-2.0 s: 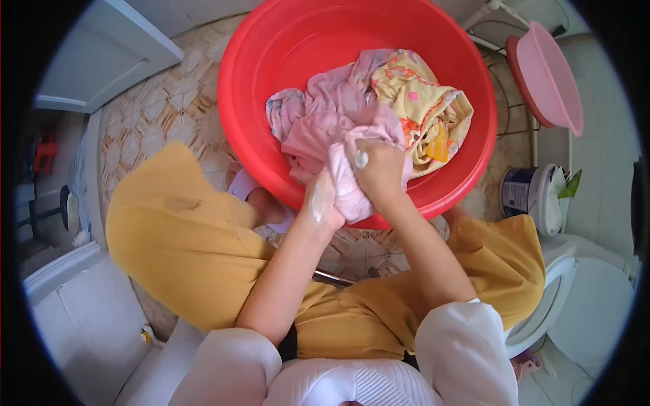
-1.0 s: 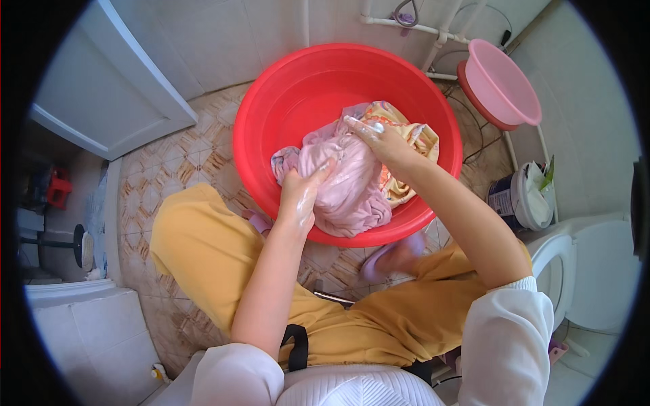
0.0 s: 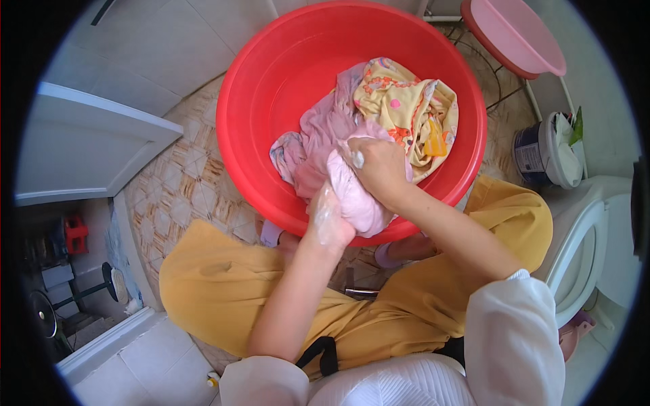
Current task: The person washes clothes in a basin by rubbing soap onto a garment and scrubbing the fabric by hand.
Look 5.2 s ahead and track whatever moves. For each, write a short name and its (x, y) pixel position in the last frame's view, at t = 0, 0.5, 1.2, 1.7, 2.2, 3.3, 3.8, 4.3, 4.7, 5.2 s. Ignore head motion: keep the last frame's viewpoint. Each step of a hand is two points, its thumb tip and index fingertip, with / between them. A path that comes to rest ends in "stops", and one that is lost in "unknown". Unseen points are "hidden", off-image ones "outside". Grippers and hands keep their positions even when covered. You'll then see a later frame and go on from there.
pink garment: (340, 152) (339, 157) (347, 168) (352, 162) (340, 160) (345, 156) (339, 158) (341, 156) (337, 157) (342, 154)
left hand: (329, 169)/(349, 160) (339, 175)/(350, 171) (314, 154)/(336, 149) (329, 146)/(337, 144) (322, 184)/(334, 180) (324, 168)/(345, 163) (329, 172)/(343, 166) (326, 184)/(346, 172) (336, 172)/(348, 159) (320, 181)/(343, 179)
right hand: (337, 181)/(341, 181) (330, 194)/(332, 194) (353, 140)/(365, 152) (371, 110)/(371, 132) (326, 199)/(334, 199) (326, 187)/(340, 190) (322, 213)/(329, 209) (317, 208)/(329, 207) (331, 187)/(343, 191) (323, 219)/(326, 212)

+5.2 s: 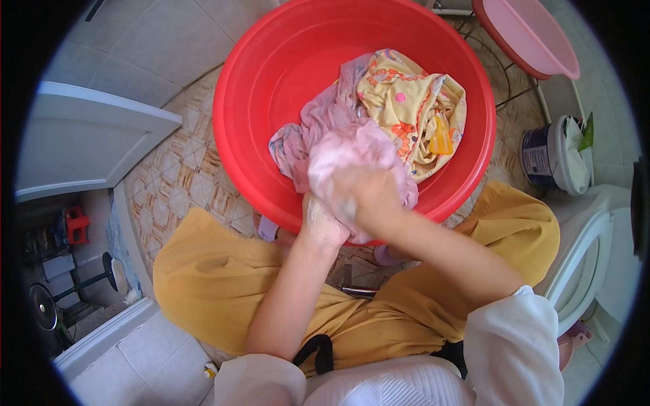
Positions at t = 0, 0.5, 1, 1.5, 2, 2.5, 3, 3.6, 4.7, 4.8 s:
pink garment: (345, 149) (345, 157) (335, 161) (346, 149) (341, 158) (335, 167) (337, 165) (343, 160) (323, 164) (323, 164)
left hand: (321, 177)/(346, 175) (342, 170)/(358, 162) (329, 159)/(348, 151) (326, 166)/(346, 157) (324, 170)/(343, 162) (265, 153)/(296, 136) (270, 148)/(287, 144) (323, 173)/(342, 171) (199, 169)/(220, 146) (199, 169)/(220, 146)
right hand: (322, 216)/(326, 209) (322, 211)/(326, 206) (343, 159)/(354, 165) (321, 192)/(337, 192) (321, 205)/(327, 201) (368, 149)/(367, 154) (363, 147)/(361, 147) (322, 194)/(327, 188) (394, 144)/(389, 143) (396, 141)/(389, 141)

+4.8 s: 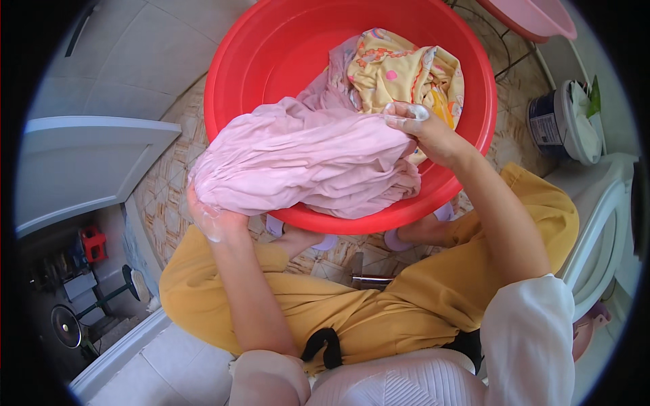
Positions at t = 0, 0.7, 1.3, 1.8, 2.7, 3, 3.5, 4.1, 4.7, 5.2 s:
pink garment: (315, 154) (313, 156) (304, 156) (321, 137) (332, 148) (330, 153) (324, 139) (331, 144) (329, 142) (331, 150)
left hand: (195, 175)/(214, 150) (194, 180)/(211, 156) (209, 178)/(226, 150) (361, 188)/(347, 164) (399, 203)/(402, 197) (314, 157)/(338, 151) (279, 150)/(297, 130) (339, 175)/(356, 172) (317, 169)/(343, 157) (318, 170)/(317, 144)
right hand: (388, 121)/(383, 122) (385, 157)/(378, 150) (363, 215)/(355, 189) (357, 179)/(361, 162) (383, 145)/(383, 140) (371, 174)/(365, 158) (398, 119)/(385, 103) (347, 180)/(358, 168) (354, 170)/(362, 163) (375, 136)/(377, 132)

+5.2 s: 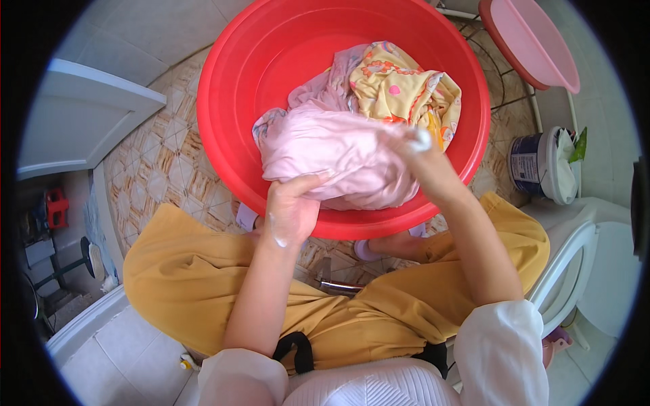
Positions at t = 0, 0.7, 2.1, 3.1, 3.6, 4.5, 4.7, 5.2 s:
pink garment: (333, 150) (326, 147) (335, 151) (349, 144) (332, 148) (336, 149) (341, 149) (327, 158)
left hand: (320, 168)/(320, 142) (332, 164)/(353, 157) (329, 163)/(348, 158) (311, 149)/(338, 142) (341, 161)/(359, 150) (323, 183)/(347, 175) (330, 174)/(351, 167) (311, 206)/(327, 200)
right hand: (381, 145)/(379, 142) (317, 209)/(325, 203) (337, 176)/(345, 175) (329, 201)/(326, 193) (334, 186)/(339, 186) (330, 192)/(336, 195) (322, 214)/(329, 209) (307, 224)/(309, 212)

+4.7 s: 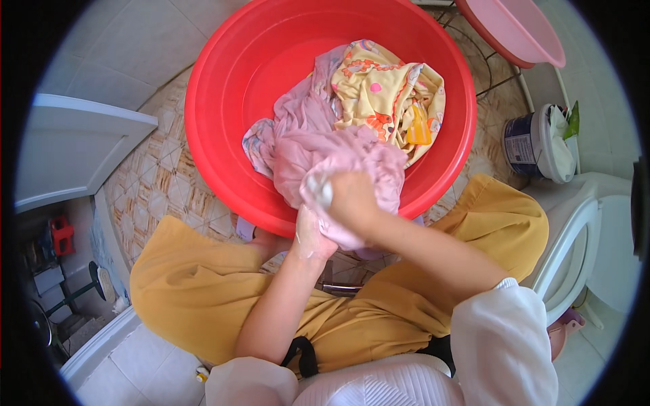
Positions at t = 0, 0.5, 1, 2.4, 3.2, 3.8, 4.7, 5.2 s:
pink garment: (327, 152) (315, 163) (307, 166) (314, 159) (307, 161) (315, 156) (313, 160) (313, 153)
left hand: (318, 179)/(339, 170) (306, 211)/(320, 203) (265, 155)/(274, 141) (321, 170)/(335, 160) (283, 206)/(294, 202) (315, 178)/(334, 169) (317, 174)/(332, 165) (323, 168)/(338, 162)
right hand: (314, 218)/(321, 213) (301, 229)/(302, 217) (334, 177)/(329, 171) (307, 201)/(312, 198) (293, 209)/(300, 204) (308, 193)/(312, 189) (302, 194)/(310, 193) (308, 186)/(319, 184)

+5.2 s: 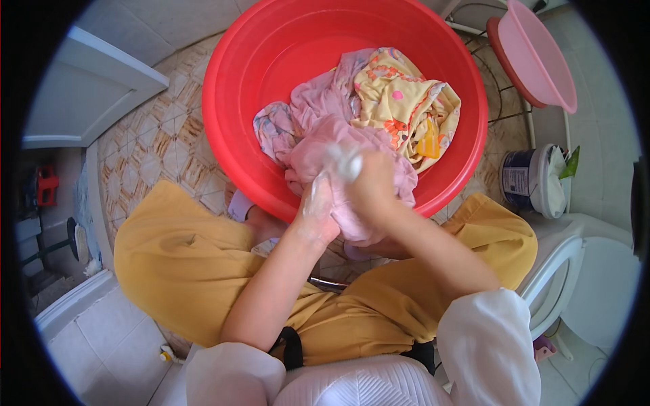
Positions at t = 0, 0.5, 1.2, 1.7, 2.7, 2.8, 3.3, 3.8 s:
pink garment: (330, 142) (336, 149) (337, 149) (334, 148) (347, 162) (343, 161) (333, 153) (327, 160)
left hand: (336, 160)/(352, 156) (334, 159)/(353, 157) (323, 174)/(341, 173) (336, 165)/(353, 163) (302, 133)/(329, 127) (287, 128)/(310, 121) (320, 143)/(339, 144) (278, 131)/(291, 119)
right hand: (321, 174)/(331, 174) (336, 158)/(341, 162) (310, 190)/(316, 188) (328, 167)/(338, 170) (382, 113)/(377, 119) (384, 125)/(379, 126) (318, 201)/(313, 185) (354, 157)/(346, 146)

